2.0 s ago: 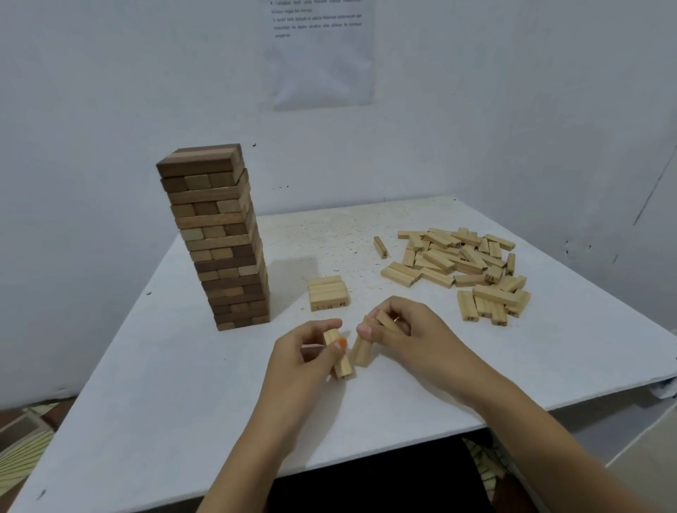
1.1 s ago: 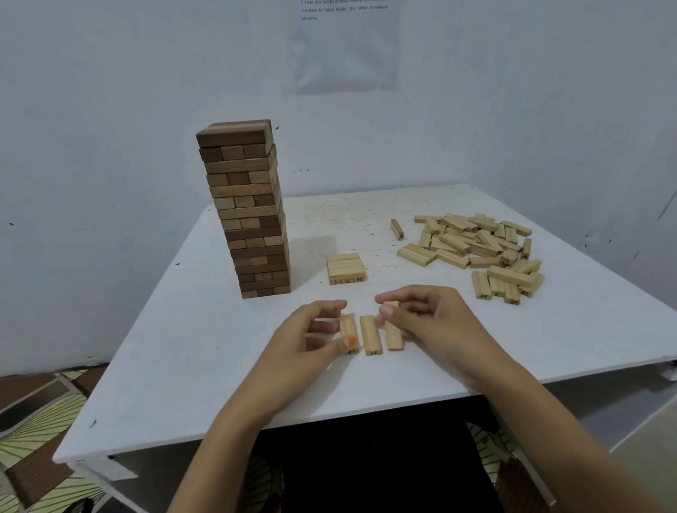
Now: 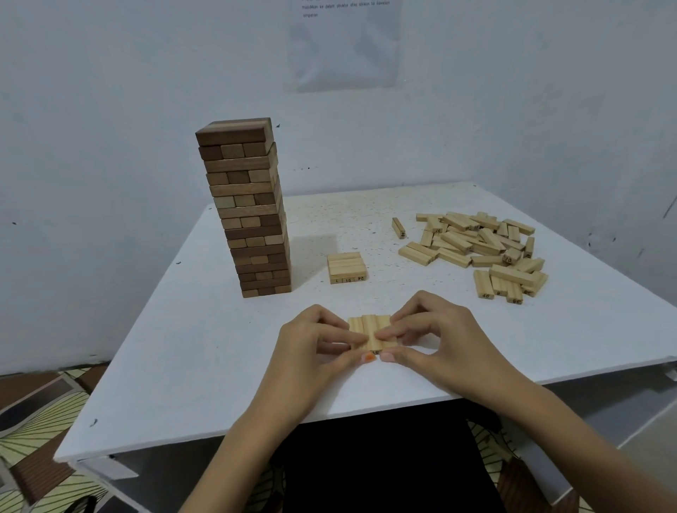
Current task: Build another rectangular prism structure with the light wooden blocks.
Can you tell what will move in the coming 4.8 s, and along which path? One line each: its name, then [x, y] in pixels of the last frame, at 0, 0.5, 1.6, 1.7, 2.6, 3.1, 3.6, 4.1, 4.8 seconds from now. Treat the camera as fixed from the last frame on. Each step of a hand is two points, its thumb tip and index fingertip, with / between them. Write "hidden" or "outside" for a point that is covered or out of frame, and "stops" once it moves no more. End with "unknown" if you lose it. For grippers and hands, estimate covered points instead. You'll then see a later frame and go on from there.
light wooden block: [357, 329] [357, 333] [344, 256] [339, 253] [334, 259] stops
light wooden block: [371, 331] [371, 332] [355, 256] [352, 253] [345, 258] stops
light wooden block: [386, 329] [387, 331] [368, 255] [363, 252] [357, 258] stops
left hand: [374, 354]/[372, 329] [373, 351]/[371, 314] [351, 268]/[346, 223] [346, 264]/[341, 220] [344, 266]/[341, 242] [342, 268]/[346, 255] [329, 250]/[328, 232] [326, 239]/[355, 256] [329, 241]/[359, 255]
right hand: [378, 356]/[375, 333] [378, 352]/[373, 322] [362, 272]/[360, 229] [359, 267]/[356, 227] [353, 277]/[347, 232] [353, 277]/[346, 237] [372, 276]/[356, 237] [369, 243]/[363, 235] [371, 250]/[364, 238]

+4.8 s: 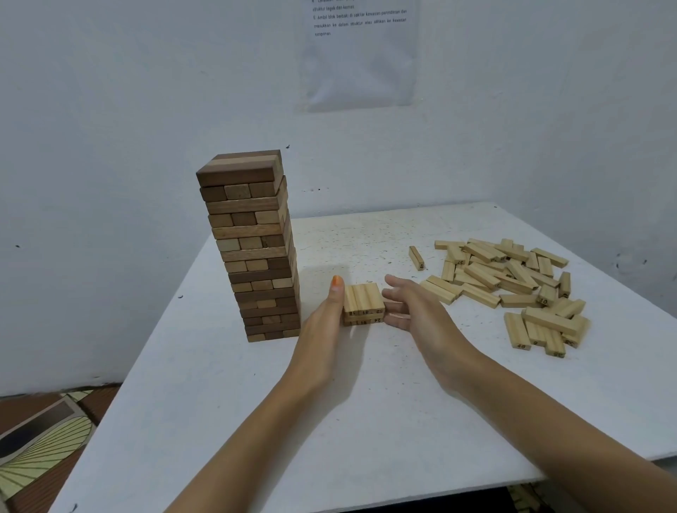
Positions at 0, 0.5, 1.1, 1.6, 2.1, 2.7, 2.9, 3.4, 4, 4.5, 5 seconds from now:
light wooden block: [517, 331] [517, 331] [517, 331] [517, 331] [522, 324] [527, 316] [525, 306] [503, 310] [395, 360] [368, 382] [369, 382]
light wooden block: [550, 320] [550, 320] [550, 320] [550, 320] [556, 317] [564, 313] [588, 283] [557, 294] [467, 332] [430, 348] [428, 369]
light wooden block: hidden hidden hidden hidden hidden hidden hidden [540, 292] [427, 349] [395, 376] [396, 376]
left hand: [344, 283]/[377, 300] [336, 277]/[376, 301] [334, 277]/[374, 302] [346, 283]/[362, 287] [464, 292]/[475, 277] [540, 334]/[540, 289] [535, 310]/[518, 277] [509, 292]/[512, 286] [401, 338]/[403, 322] [373, 355]/[370, 344] [357, 362]/[369, 342]
right hand: [390, 291]/[381, 274] [390, 310]/[378, 282] [365, 317]/[370, 278] [364, 310]/[373, 272] [481, 280]/[466, 269] [543, 308]/[547, 298] [572, 285]/[576, 269] [542, 295]/[529, 285] [413, 334]/[414, 322] [392, 349]/[386, 331] [421, 345]/[426, 340]

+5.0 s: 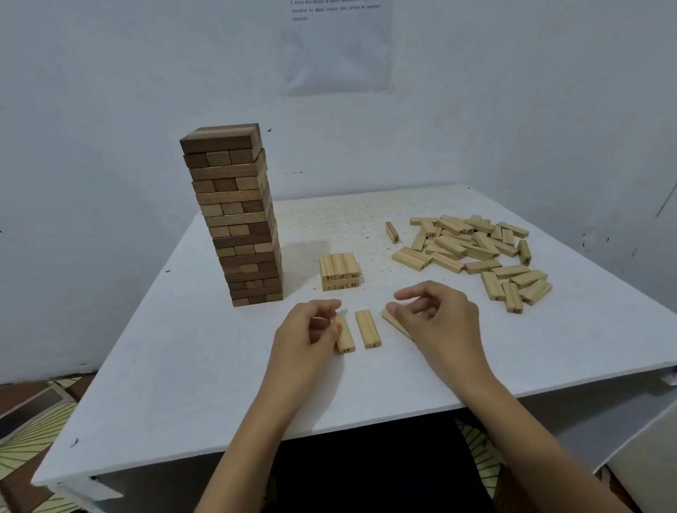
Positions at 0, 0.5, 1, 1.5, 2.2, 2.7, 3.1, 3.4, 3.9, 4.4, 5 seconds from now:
light wooden block: [343, 333] [353, 338] [360, 346] [366, 343] [365, 344] [366, 343] [352, 274] [338, 264] stops
light wooden block: [397, 323] [379, 325] [363, 320] [361, 319] [360, 319] [360, 317] [350, 253] [337, 247] stops
light wooden block: [368, 329] [365, 332] [359, 332] [363, 330] [363, 330] [363, 329] [351, 262] [337, 254] stops
left hand: [333, 318]/[344, 300] [355, 328]/[354, 301] [353, 349]/[327, 299] unknown
right hand: [391, 301]/[395, 296] [354, 352]/[362, 295] [376, 347]/[386, 288] [384, 341]/[382, 294] [382, 348]/[378, 294] [381, 351]/[367, 304] [364, 281]/[358, 238] [348, 268]/[346, 232] [349, 273]/[347, 238] [362, 267]/[358, 233] [359, 268]/[351, 255]

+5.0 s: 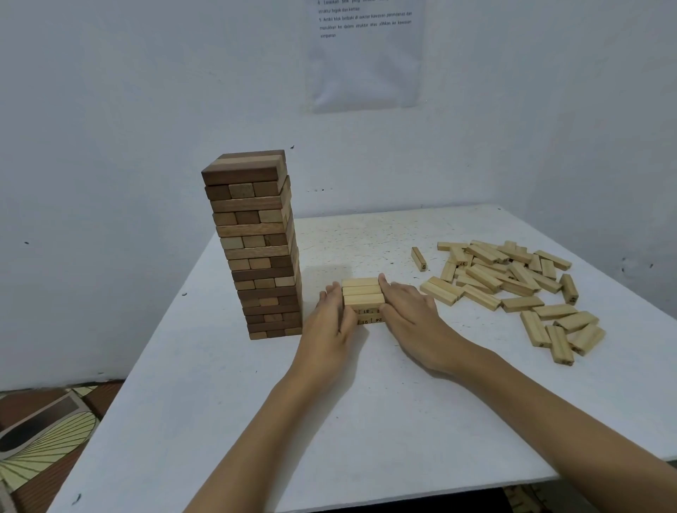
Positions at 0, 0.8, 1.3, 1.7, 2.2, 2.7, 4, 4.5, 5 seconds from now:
light wooden block: hidden hidden hidden hidden hidden [465, 261] [438, 295] [381, 370] [383, 373]
light wooden block: hidden hidden hidden hidden hidden hidden [456, 289] [404, 368] [406, 372]
light wooden block: hidden hidden hidden hidden hidden [492, 262] [476, 271] [429, 344] [450, 354]
left hand: [345, 306]/[341, 284] [353, 307]/[350, 287] [350, 309]/[352, 285] [383, 296]/[387, 266] [458, 272]/[464, 261] [470, 246]/[458, 237] [438, 271]/[439, 264] [377, 347]/[383, 332] [369, 347]/[380, 336]
right hand: [385, 300]/[376, 284] [383, 300]/[378, 271] [381, 301]/[378, 271] [405, 281]/[386, 267] [484, 270]/[469, 266] [479, 259]/[480, 260] [443, 259]/[443, 262] [396, 337]/[397, 340] [423, 330]/[410, 312]

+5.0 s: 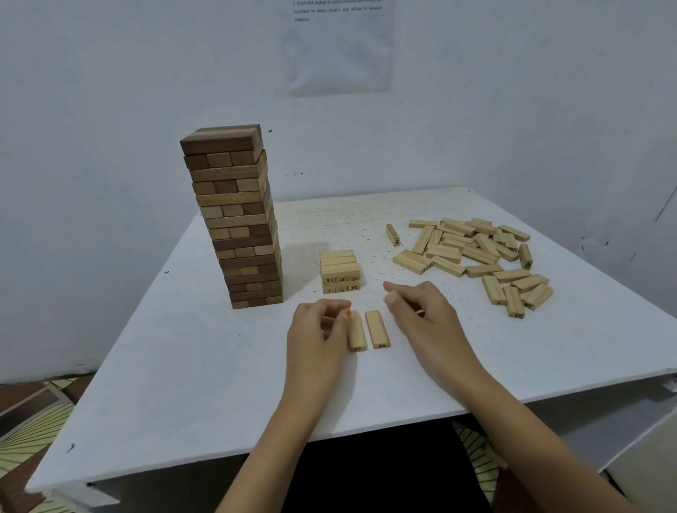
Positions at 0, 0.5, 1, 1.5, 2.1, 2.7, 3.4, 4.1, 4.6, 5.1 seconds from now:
light wooden block: [357, 331] [365, 334] [365, 331] [365, 329] [364, 328] [342, 270] [325, 256] stops
light wooden block: [378, 329] [379, 328] [378, 328] [379, 327] [378, 326] [356, 268] [336, 253] stops
light wooden block: [417, 312] [394, 324] [393, 326] [394, 325] [393, 325] [370, 267] [348, 252] stops
left hand: [344, 308]/[354, 299] [348, 324]/[356, 306] [383, 351]/[370, 294] [386, 349]/[373, 291] [380, 352]/[363, 293] [350, 286]/[335, 243] [332, 264]/[326, 232] [331, 267]/[329, 241] [324, 270]/[332, 254] [324, 267]/[337, 258]
right hand: [392, 292]/[381, 277] [389, 303]/[388, 303] [395, 348]/[375, 298] [386, 351]/[370, 284] [388, 349]/[375, 283] [367, 291]/[359, 233] [343, 269]/[340, 228] [347, 273]/[340, 230] stops

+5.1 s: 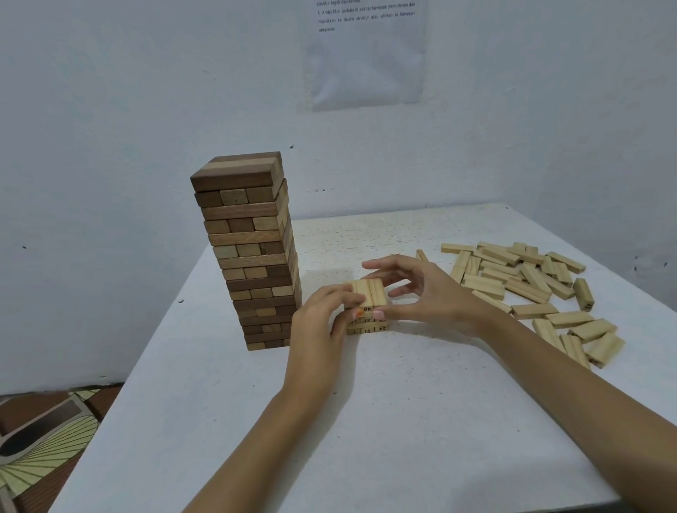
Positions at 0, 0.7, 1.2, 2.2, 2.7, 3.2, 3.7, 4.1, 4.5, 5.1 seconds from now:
light wooden block: [491, 304] [491, 304] [491, 304] [491, 304] [491, 304] [498, 306] [490, 271] [475, 301] [400, 364] [386, 396]
light wooden block: [534, 310] [534, 310] [534, 310] [534, 310] [534, 310] [531, 314] [521, 292] [513, 275] [455, 348] hidden
light wooden block: hidden hidden hidden hidden hidden hidden hidden [533, 280] [428, 363] [409, 385]
left hand: [349, 305]/[364, 296] [339, 309]/[338, 282] [354, 288]/[384, 298] [381, 292]/[367, 258] [486, 296]/[505, 280] [498, 298]/[505, 287] [501, 266]/[495, 259] [483, 288]/[485, 273] [404, 350]/[410, 332] [379, 368]/[390, 358]
right hand: [374, 313]/[365, 265] [402, 301]/[389, 260] [398, 287]/[373, 284] [410, 285]/[391, 272] [532, 291]/[511, 277] [521, 304]/[509, 298] [532, 262]/[521, 267] [507, 276]/[512, 273] [416, 341]/[416, 334] [420, 348]/[402, 331]

